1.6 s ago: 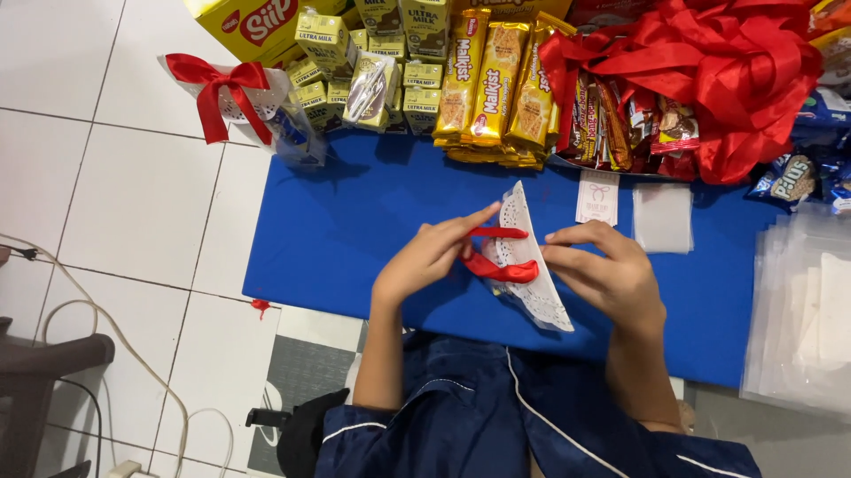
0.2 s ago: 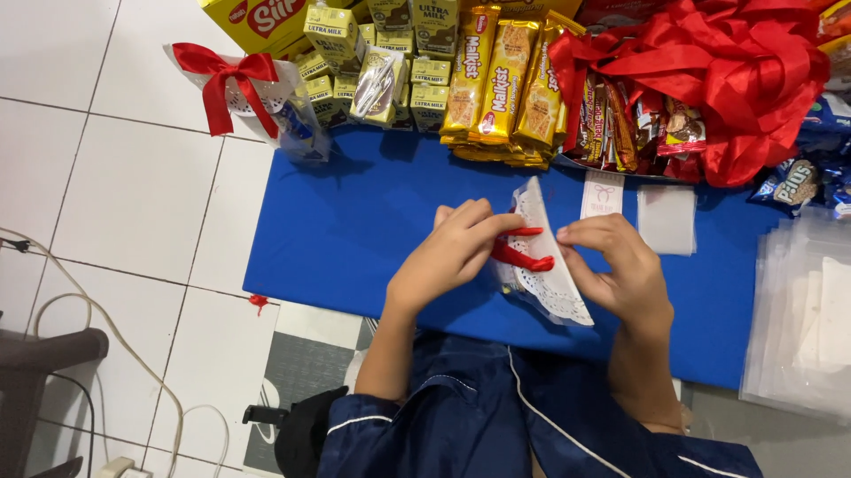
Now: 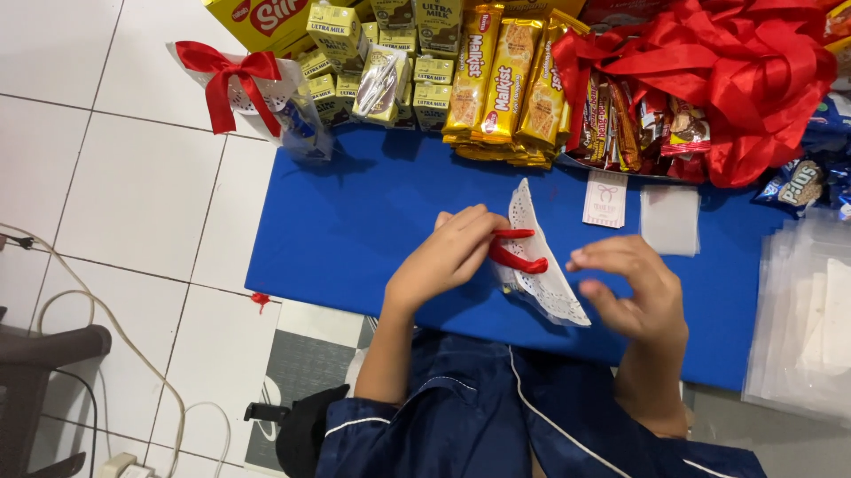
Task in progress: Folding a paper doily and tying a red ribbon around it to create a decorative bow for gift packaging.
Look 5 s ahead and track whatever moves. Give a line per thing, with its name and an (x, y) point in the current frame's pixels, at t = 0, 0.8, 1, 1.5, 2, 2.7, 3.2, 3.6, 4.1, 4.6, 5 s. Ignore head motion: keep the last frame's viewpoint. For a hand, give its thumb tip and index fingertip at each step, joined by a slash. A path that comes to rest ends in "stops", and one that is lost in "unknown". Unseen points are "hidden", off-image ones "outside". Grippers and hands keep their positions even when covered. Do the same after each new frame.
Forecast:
clear snack bag topped with white paper doily: (537, 258) (546, 252) (545, 251) (544, 263) (545, 258) (545, 258) (571, 264) (571, 270) (570, 277) (570, 277) (565, 284)
red satin ribbon: (512, 254) (527, 258) (528, 267) (532, 290) (526, 290) (526, 278) (523, 294) stops
left hand: (487, 237)/(512, 231) (479, 275)/(481, 268) (480, 300)/(486, 290) (501, 341)/(522, 340) (508, 356)/(522, 371) (496, 412)/(516, 397) (544, 263)/(547, 253) stops
right hand: (575, 283)/(575, 257) (582, 282)/(591, 245) (597, 268)/(606, 239) (612, 275)/(629, 229) (549, 334)/(541, 313) (509, 343)/(499, 332) (502, 348)/(497, 344) (491, 359)/(491, 359) (488, 360)/(494, 361) (486, 358)/(490, 358) (494, 361)/(494, 361)

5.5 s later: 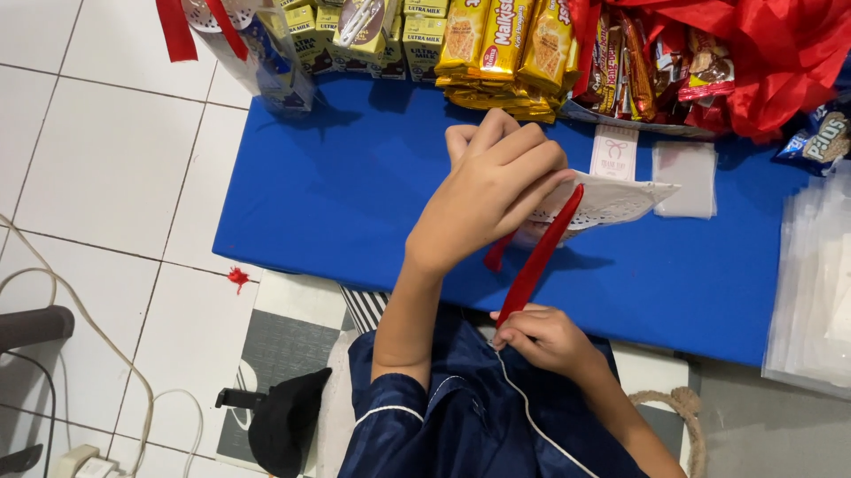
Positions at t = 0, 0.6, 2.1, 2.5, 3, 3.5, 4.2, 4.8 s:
clear snack bag topped with white paper doily: (582, 206) (579, 187) stops
red satin ribbon: (535, 260) (562, 229) (526, 212) (544, 226) (555, 214) (562, 222) (554, 229) (552, 219)
left hand: (567, 175)/(555, 174) (524, 191)/(524, 164) (496, 246)/(506, 239) (529, 271)/(552, 274) (534, 224)/(539, 195) (551, 221)/(555, 213) (538, 235)/(556, 191) (539, 236)/(557, 194)
right hand: (500, 333)/(501, 343) (537, 312)/(529, 311) (559, 226)/(564, 214) (555, 231)/(562, 263) (552, 224)/(564, 262) (564, 236)/(567, 270) (563, 246)/(572, 233) (559, 257)/(564, 216)

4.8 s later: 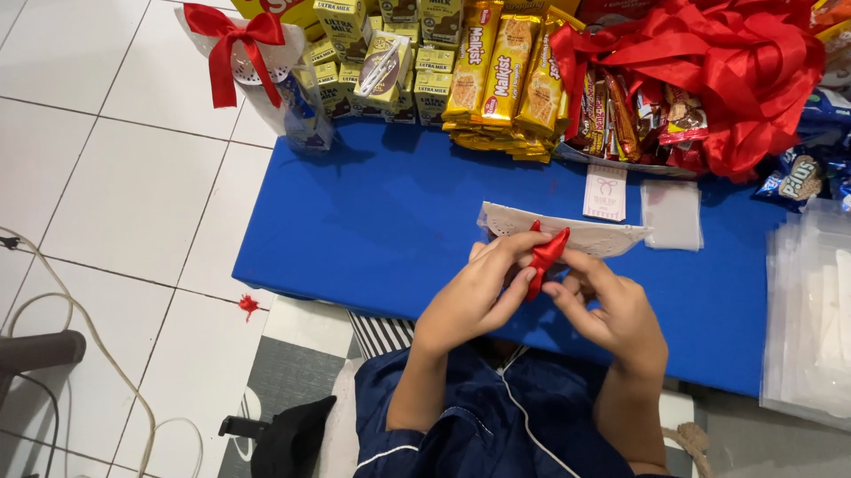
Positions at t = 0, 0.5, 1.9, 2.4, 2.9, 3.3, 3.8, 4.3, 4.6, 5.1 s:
red satin ribbon: (545, 255) (542, 250) (562, 235) (557, 221) (569, 218) (574, 209) (573, 202) stops
left hand: (533, 269)/(547, 233) (528, 269)/(538, 243) (528, 273)/(551, 234) (526, 268)/(536, 243) (525, 267)/(532, 244) (510, 258)/(516, 253) (503, 253)/(508, 251) (502, 254)/(507, 253) (501, 258)/(504, 257) (502, 270)/(507, 270)
right hand: (553, 290)/(556, 252) (573, 304)/(557, 236) (579, 266)/(572, 250) (603, 260)/(618, 211) (619, 193)/(628, 198) (648, 154)/(677, 147) (686, 130)/(782, 52) (710, 104)/(785, 26) (704, 80)/(770, 10) (708, 68)/(725, 59)

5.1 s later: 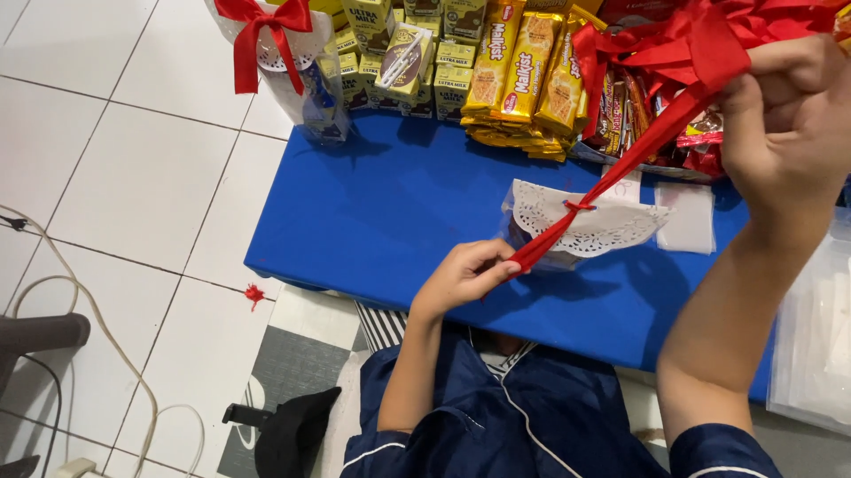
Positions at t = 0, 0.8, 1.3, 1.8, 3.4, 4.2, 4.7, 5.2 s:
red satin ribbon: (588, 197) (583, 196) (555, 210) stops
left hand: (512, 268)/(517, 268) (507, 273)/(514, 270) (494, 253)/(501, 232) (510, 228)/(513, 206) (497, 290)/(482, 220) unknown
right hand: (731, 73)/(750, 64) (614, 155)/(619, 93) (598, 233)/(580, 185) (634, 198)/(635, 155) (651, 252)/(666, 203) (665, 261)/(680, 217) (650, 269)/(655, 230) (650, 266)/(656, 228)

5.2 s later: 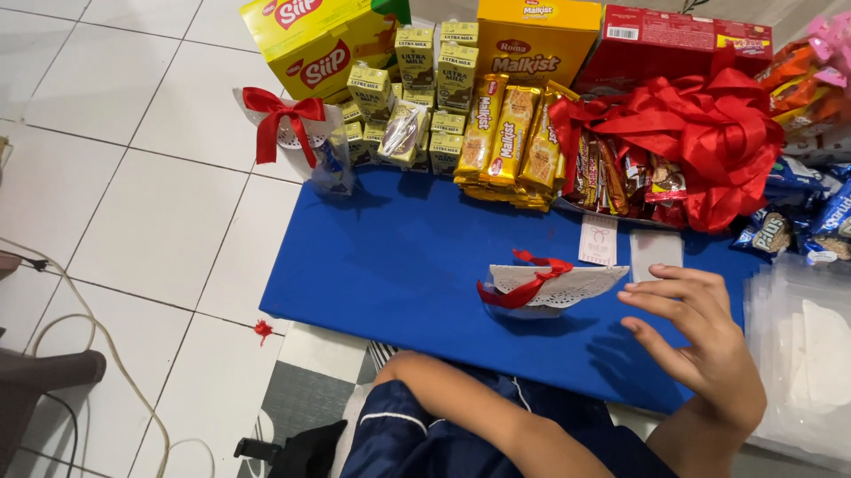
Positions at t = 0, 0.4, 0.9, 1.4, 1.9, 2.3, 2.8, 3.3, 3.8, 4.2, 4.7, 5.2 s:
red satin ribbon: (535, 281) (535, 281) (535, 281) (544, 282) (540, 297) (545, 290) (549, 295) (548, 296) (552, 294) (553, 294) (552, 281) (530, 295)
left hand: outside (570, 476)/(603, 475) (532, 369)/(557, 332) (528, 339)/(528, 280) (521, 341)/(526, 289) (518, 342)/(524, 282) (525, 324)/(550, 285) (527, 318)/(551, 281) (520, 322)/(549, 289) (526, 322)/(553, 291) (522, 314)/(548, 293) (506, 303)/(520, 323)
right hand: (622, 331)/(625, 299) (616, 367)/(605, 338) (558, 362)/(547, 335) (547, 363)/(538, 323) (557, 344)/(538, 311) (564, 345)/(544, 312) (569, 355)/(548, 323) (571, 353)/(548, 324) (614, 323)/(605, 291) (585, 277)/(564, 236) (565, 303)/(566, 256) (527, 345)/(500, 343)

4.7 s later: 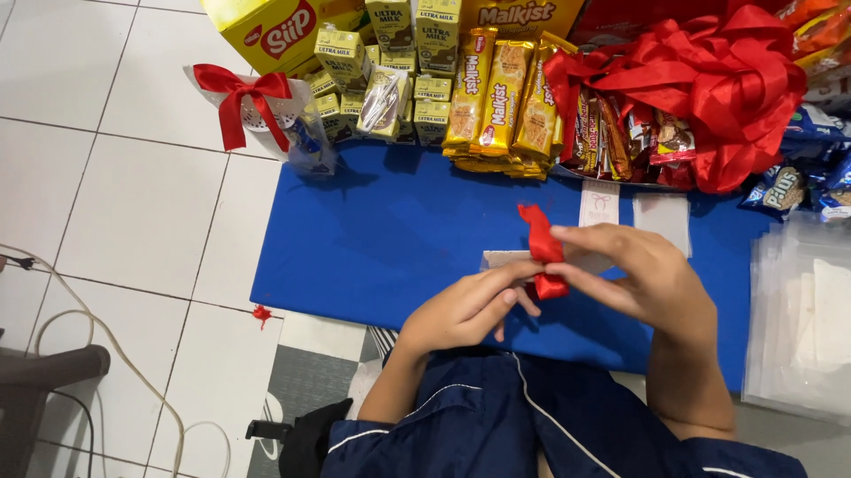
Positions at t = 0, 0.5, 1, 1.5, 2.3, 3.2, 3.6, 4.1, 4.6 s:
red satin ribbon: (545, 256) (520, 276) (531, 283) (539, 279) (542, 285) (541, 277) stops
left hand: (513, 294)/(542, 268) (495, 284)/(512, 303) (507, 297)/(526, 268) (510, 292)/(534, 265) (520, 287)/(541, 265) (520, 286)/(541, 271) (522, 286)/(545, 273) stops
right hand: (560, 280)/(559, 230) (516, 337)/(487, 333) (509, 364)/(490, 348) (536, 344)/(522, 309) (546, 319)/(549, 313) (569, 279)/(560, 277) (574, 280)/(566, 277) (576, 281)/(561, 273) (561, 285)/(555, 277)

